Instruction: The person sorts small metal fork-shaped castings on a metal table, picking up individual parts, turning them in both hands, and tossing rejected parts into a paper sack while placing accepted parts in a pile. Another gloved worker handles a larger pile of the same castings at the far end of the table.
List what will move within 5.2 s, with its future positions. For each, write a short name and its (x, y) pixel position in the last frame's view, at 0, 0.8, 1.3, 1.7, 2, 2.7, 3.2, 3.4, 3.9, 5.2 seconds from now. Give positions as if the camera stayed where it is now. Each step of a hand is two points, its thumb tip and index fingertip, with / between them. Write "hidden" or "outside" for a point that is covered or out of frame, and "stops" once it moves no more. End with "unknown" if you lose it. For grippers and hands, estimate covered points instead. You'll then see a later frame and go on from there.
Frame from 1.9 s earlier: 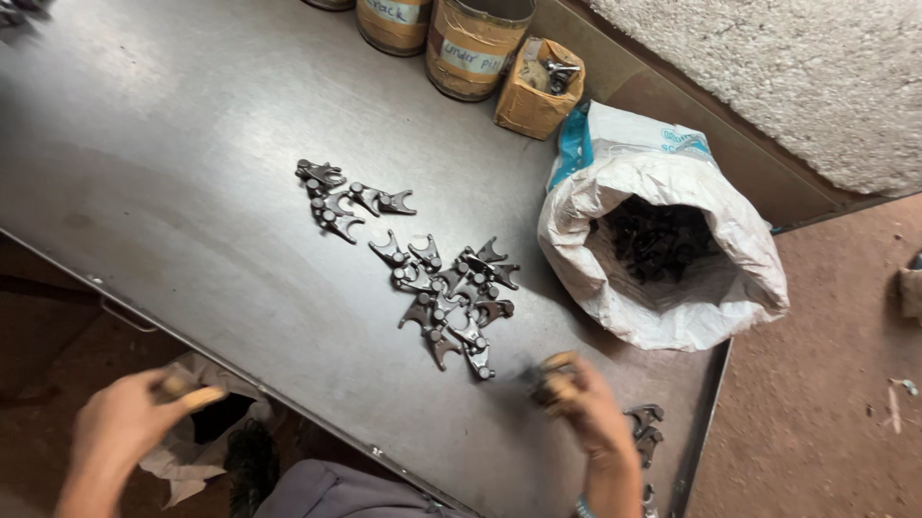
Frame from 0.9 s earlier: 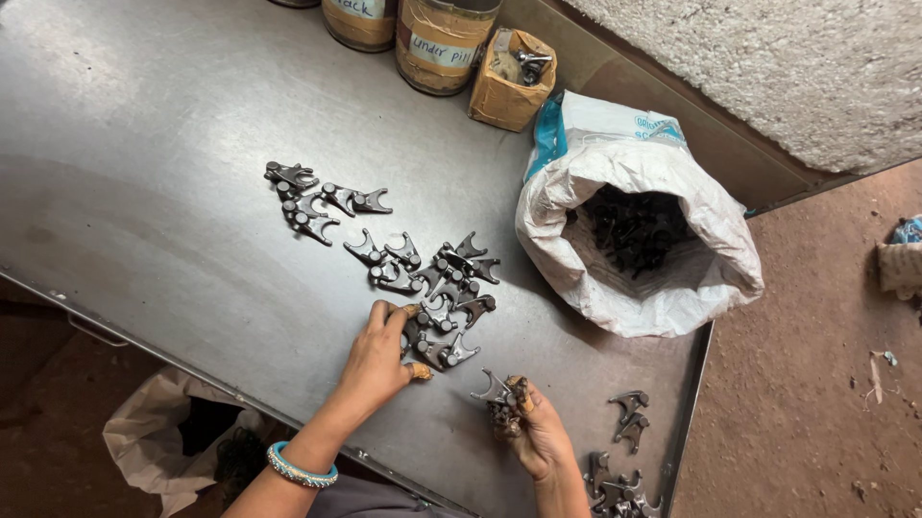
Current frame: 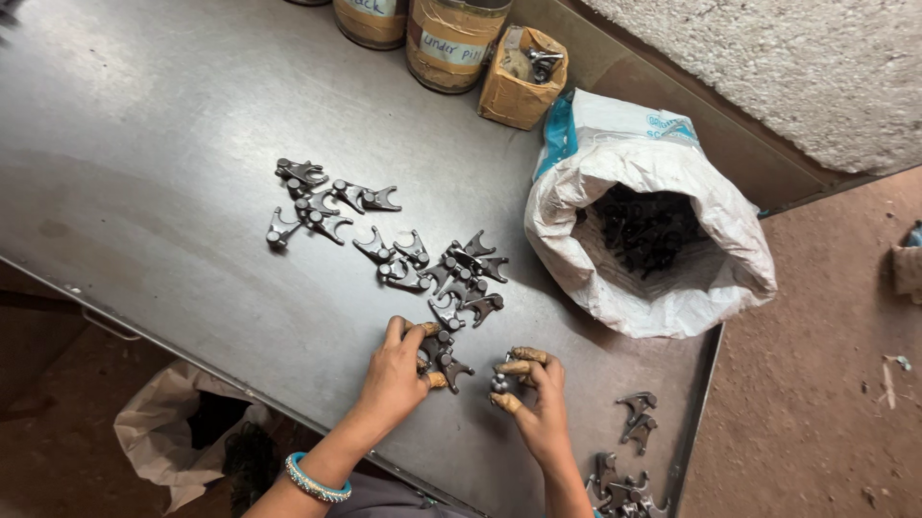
metal fork casting: (452, 370) (459, 374) (471, 375) (507, 391) hidden hidden hidden hidden hidden hidden
metal fork casting: (434, 345) (439, 352) (441, 352) (463, 366) (475, 371) (482, 385) (567, 350) hidden hidden hidden
metal fork casting: (484, 305) (484, 305) (484, 305) (484, 305) (484, 305) (484, 305) (484, 305) (484, 305) (467, 358) hidden
left hand: (437, 376)/(427, 331) (431, 384)/(425, 344) (425, 373)/(427, 345) (441, 385)/(454, 356) (446, 375)/(450, 344) (459, 374)/(458, 375) (421, 338)/(405, 312) (362, 296)/(337, 237) (392, 311)/(394, 246) (468, 399)/(467, 388)
right hand: (494, 397)/(503, 368) (602, 316)/(592, 294) (463, 390)/(480, 362) (521, 379)/(523, 362) (498, 377)/(505, 344) (510, 390)/(498, 375) (570, 340)/(568, 326) (527, 330)/(543, 296) (468, 366)/(478, 357) (510, 389)/(500, 378)

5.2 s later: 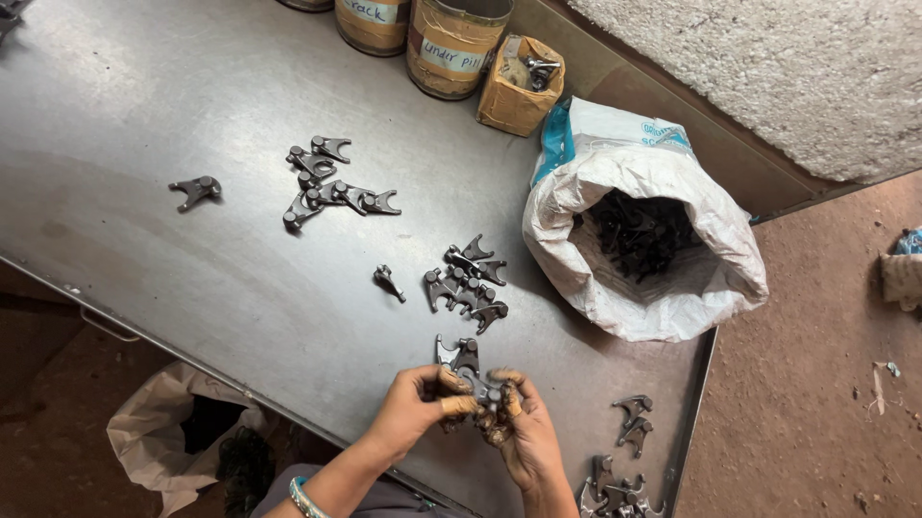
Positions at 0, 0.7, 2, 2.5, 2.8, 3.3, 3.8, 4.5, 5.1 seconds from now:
metal fork casting: (488, 314) (488, 314) (481, 391) (477, 392) hidden hidden hidden hidden hidden
metal fork casting: (467, 355) (467, 355) (467, 355) (467, 355) (467, 355) (509, 385) (509, 390) (487, 393) (480, 395)
metal fork casting: hidden (440, 388) hidden hidden (458, 382) (455, 388) (459, 386) hidden hidden
left hand: (467, 400)/(466, 389) (451, 404)/(438, 358) (456, 379)/(458, 376) (456, 373)/(458, 378) (452, 386)/(440, 353) (454, 406)/(456, 344) (463, 373)/(465, 353) (465, 379)/(469, 356) (463, 380)/(465, 363)
right hand: (508, 391)/(499, 379) (566, 320)/(581, 299) (498, 399)/(508, 375) (491, 401)/(491, 396) (546, 340)/(543, 327) (512, 392)/(508, 363) (521, 406)/(534, 374) (501, 405)/(504, 382) (502, 409)/(519, 386)

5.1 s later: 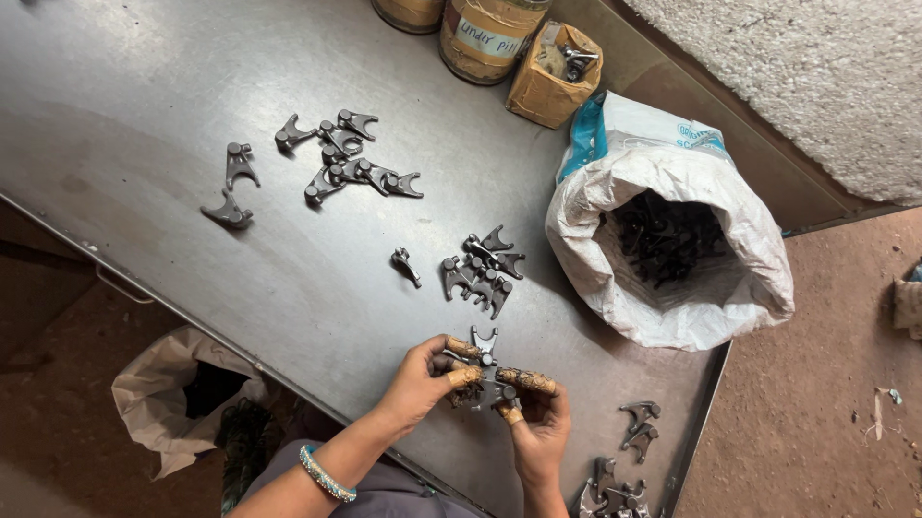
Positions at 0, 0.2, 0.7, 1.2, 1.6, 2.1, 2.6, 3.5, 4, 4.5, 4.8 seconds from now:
metal fork casting: (490, 390) (488, 389) (475, 387) (482, 386) (481, 387) (341, 410) (139, 426) hidden hidden hidden hidden
metal fork casting: (484, 345) (484, 345) (484, 345) (484, 345) (484, 345) (499, 353) (510, 376) hidden hidden hidden hidden
metal fork casting: hidden hidden hidden hidden hidden (471, 386) (471, 386) (475, 388) (504, 392) (529, 379) hidden
metal fork casting: (405, 266) (405, 266) (405, 266) (405, 266) (405, 266) (405, 266) (405, 266) (405, 266) (405, 266) (405, 266) (402, 225)
left hand: (472, 372)/(474, 356) (470, 367)/(473, 351) (470, 359)/(467, 344) (446, 361)/(446, 358) (451, 373)/(452, 370) (337, 402)/(336, 393) (138, 404)/(120, 404) (397, 340)/(376, 321) (467, 377)/(472, 370) (468, 346)/(458, 329) (431, 295)/(430, 235)
right hand: (507, 405)/(526, 383) (502, 407)/(522, 385) (480, 411)/(504, 381) (504, 394)/(513, 368) (502, 396)/(512, 370) (479, 391)/(486, 358) (505, 387)/(520, 381) (464, 397)/(488, 366) (515, 407)/(530, 373) (534, 365)/(527, 359) (515, 316)/(527, 282)

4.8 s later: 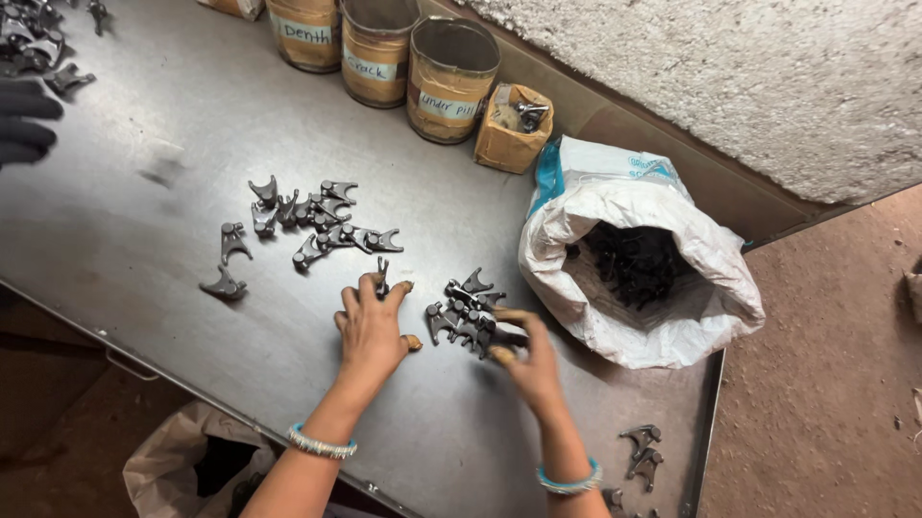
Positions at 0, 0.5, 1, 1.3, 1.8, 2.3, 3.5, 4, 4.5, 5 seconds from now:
metal fork casting: (491, 337) (490, 384) (497, 413) (533, 381) hidden hidden hidden hidden hidden hidden
metal fork casting: hidden hidden hidden hidden (509, 421) (642, 430) hidden hidden hidden hidden
metal fork casting: hidden hidden (493, 382) (493, 382) (493, 382) (493, 382) (501, 428) (565, 365) hidden hidden
metal fork casting: hidden hidden (484, 338) (484, 338) (484, 338) (484, 338) (484, 338) (484, 338) (487, 378) (505, 410)
left hand: (417, 342)/(410, 286) (443, 336)/(477, 287) (451, 411)/(461, 349) (453, 402)/(450, 352) (498, 429)/(508, 412) (459, 406)/(468, 350) (477, 439)/(475, 415) (462, 419)/(449, 387) (456, 421)/(455, 347) (450, 416)/(453, 358)
right hand: (500, 353)/(506, 319) (493, 401)/(507, 378) (525, 423)/(517, 406) (547, 396)/(555, 371) (517, 432)/(534, 404) (629, 431)/(652, 424) (521, 441)/(529, 400) (551, 376)/(548, 364) (495, 403)/(507, 390) (540, 410)/(537, 399)

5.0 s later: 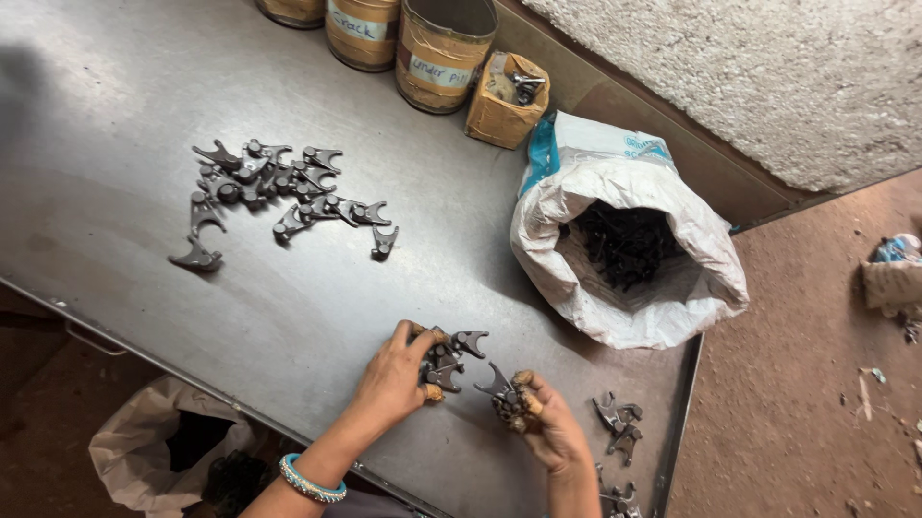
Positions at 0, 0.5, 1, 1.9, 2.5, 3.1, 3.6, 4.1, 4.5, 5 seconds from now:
metal fork casting: (468, 342) (467, 343) (484, 391) hidden hidden hidden hidden hidden hidden hidden
metal fork casting: hidden hidden (442, 353) (441, 358) (483, 394) (483, 402) (624, 411) hidden hidden hidden
metal fork casting: hidden hidden hidden hidden hidden (457, 374) (457, 374) (451, 371) (477, 371) (483, 396)
left hand: (437, 392)/(440, 334) (434, 405)/(432, 352) (464, 405)/(461, 378) (427, 408)/(412, 359) (457, 406)/(450, 381) (454, 413)/(453, 400) (439, 402)/(431, 363) (415, 370)/(415, 344) (438, 378)/(434, 354) (462, 402)/(456, 391)
right hand: (525, 387)/(523, 375) (472, 359)/(467, 330) (502, 395)/(509, 365) (445, 373)/(439, 344) (503, 402)/(511, 371) (494, 412)/(504, 380) (616, 403)/(629, 394) (444, 392)/(455, 361) (493, 376)/(506, 352) (505, 402)/(512, 374)

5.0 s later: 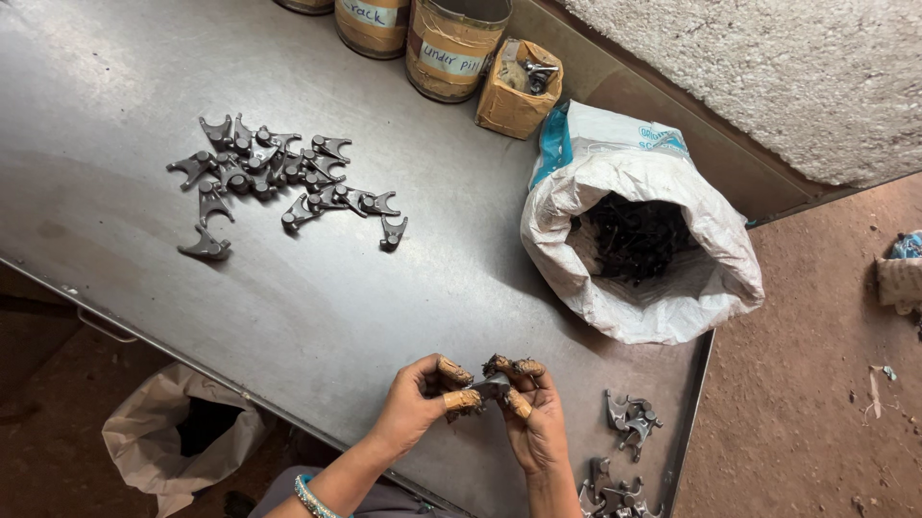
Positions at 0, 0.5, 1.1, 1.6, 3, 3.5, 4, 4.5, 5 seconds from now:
metal fork casting: (467, 398) (467, 402) (470, 395) (461, 378) hidden hidden hidden hidden hidden
metal fork casting: hidden hidden (259, 353) hidden (535, 456) outside hidden hidden hidden
bunch of metal fork castings: (278, 173) (278, 173) (278, 173) (278, 173) (278, 173) (278, 173) (278, 173) (278, 173) (240, 116)
left hand: (470, 394)/(465, 383) (460, 393)/(456, 381) (438, 358)/(435, 349) (389, 407)/(380, 389) (475, 471)/(485, 435) unknown
right hand: (513, 395)/(521, 367) (557, 395)/(566, 384) (465, 413)/(483, 380) (451, 384)/(456, 363) (548, 457)/(555, 438) outside outside (661, 354)/(669, 336) (275, 135)/(283, 84)

